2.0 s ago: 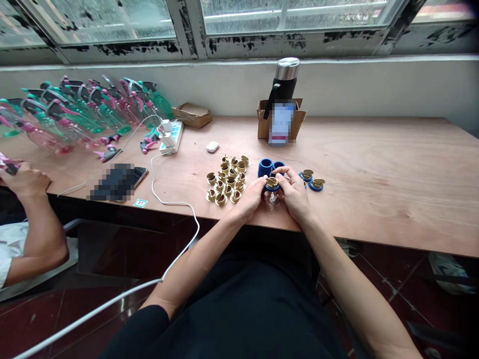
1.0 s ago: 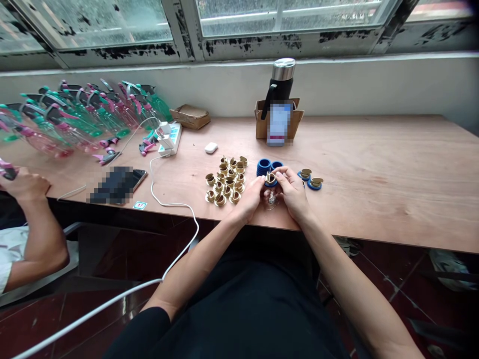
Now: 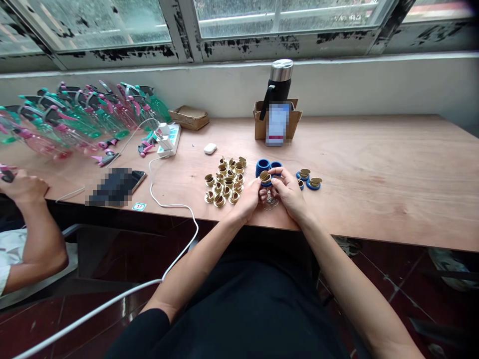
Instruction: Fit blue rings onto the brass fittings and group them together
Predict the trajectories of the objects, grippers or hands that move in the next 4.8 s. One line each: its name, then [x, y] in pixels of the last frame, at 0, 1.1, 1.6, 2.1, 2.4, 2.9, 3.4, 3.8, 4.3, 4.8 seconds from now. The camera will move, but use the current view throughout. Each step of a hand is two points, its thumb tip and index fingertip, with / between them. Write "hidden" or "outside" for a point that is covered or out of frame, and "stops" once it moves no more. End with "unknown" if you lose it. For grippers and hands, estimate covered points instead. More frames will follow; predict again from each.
brass fitting with blue ring: [266, 179] [286, 188] [294, 194] [295, 192] [295, 192] [276, 178] [257, 164] [258, 168] [257, 181] [255, 179]
left hand: [266, 175]/[264, 185] [270, 180]/[273, 184] [243, 172]/[244, 168] [250, 183]/[249, 174] [249, 180]/[246, 171] [279, 188]/[280, 171] [265, 171]/[260, 163] [258, 166]/[262, 168] [263, 174]/[264, 177] [269, 178]/[259, 184]
right hand: [268, 177]/[269, 174] [280, 192]/[280, 188] [292, 197]/[292, 195] [294, 195]/[292, 193] [293, 197]/[293, 192] [282, 183]/[281, 175] [276, 195]/[276, 195] [275, 196]/[276, 200] [275, 192]/[277, 195] [274, 190]/[276, 195]

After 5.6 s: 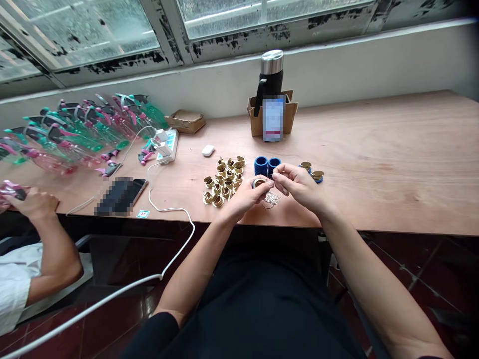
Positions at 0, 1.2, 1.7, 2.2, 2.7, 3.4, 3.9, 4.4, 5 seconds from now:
brass fitting with blue ring: [259, 183] [268, 175] [271, 177] stops
left hand: [280, 181]/[272, 190] [276, 177]/[274, 173] [282, 185]/[280, 176] [281, 182]/[278, 176] [281, 180]/[277, 176] [282, 180]/[276, 177] [281, 182]/[277, 172] [282, 188]/[278, 170] [282, 192]/[276, 170]
right hand: [272, 174]/[276, 181] [281, 169]/[282, 177] [280, 174]/[285, 181] [277, 177]/[280, 182] [273, 178]/[278, 183] [273, 179]/[279, 184] [275, 181]/[282, 184] [278, 184]/[283, 185] [279, 185]/[284, 187]

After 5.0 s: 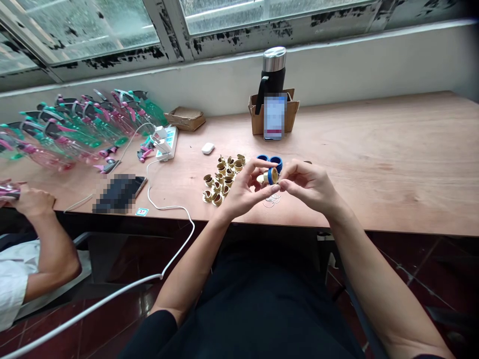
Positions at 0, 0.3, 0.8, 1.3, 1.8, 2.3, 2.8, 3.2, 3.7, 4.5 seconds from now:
brass fitting with blue ring: [271, 177] [271, 177] [271, 183] [268, 183] [268, 180] [269, 177] [261, 164] [266, 180] [311, 175] [310, 185]
left hand: [283, 191]/[276, 169] [283, 194]/[274, 172] [275, 196]/[271, 179] [269, 194]/[268, 180] [273, 194]/[271, 175] [278, 191]/[276, 170] [269, 175]/[265, 159] [270, 188]/[270, 177] [254, 171]/[251, 161] [250, 164]/[244, 162]
right hand: [280, 183]/[284, 186] [277, 183]/[283, 187] [277, 187]/[280, 196] [274, 190]/[271, 196] [275, 187]/[274, 192] [275, 181]/[280, 180] [275, 180]/[270, 159] [267, 186]/[267, 182] [308, 171]/[310, 176] [306, 175]/[307, 178]

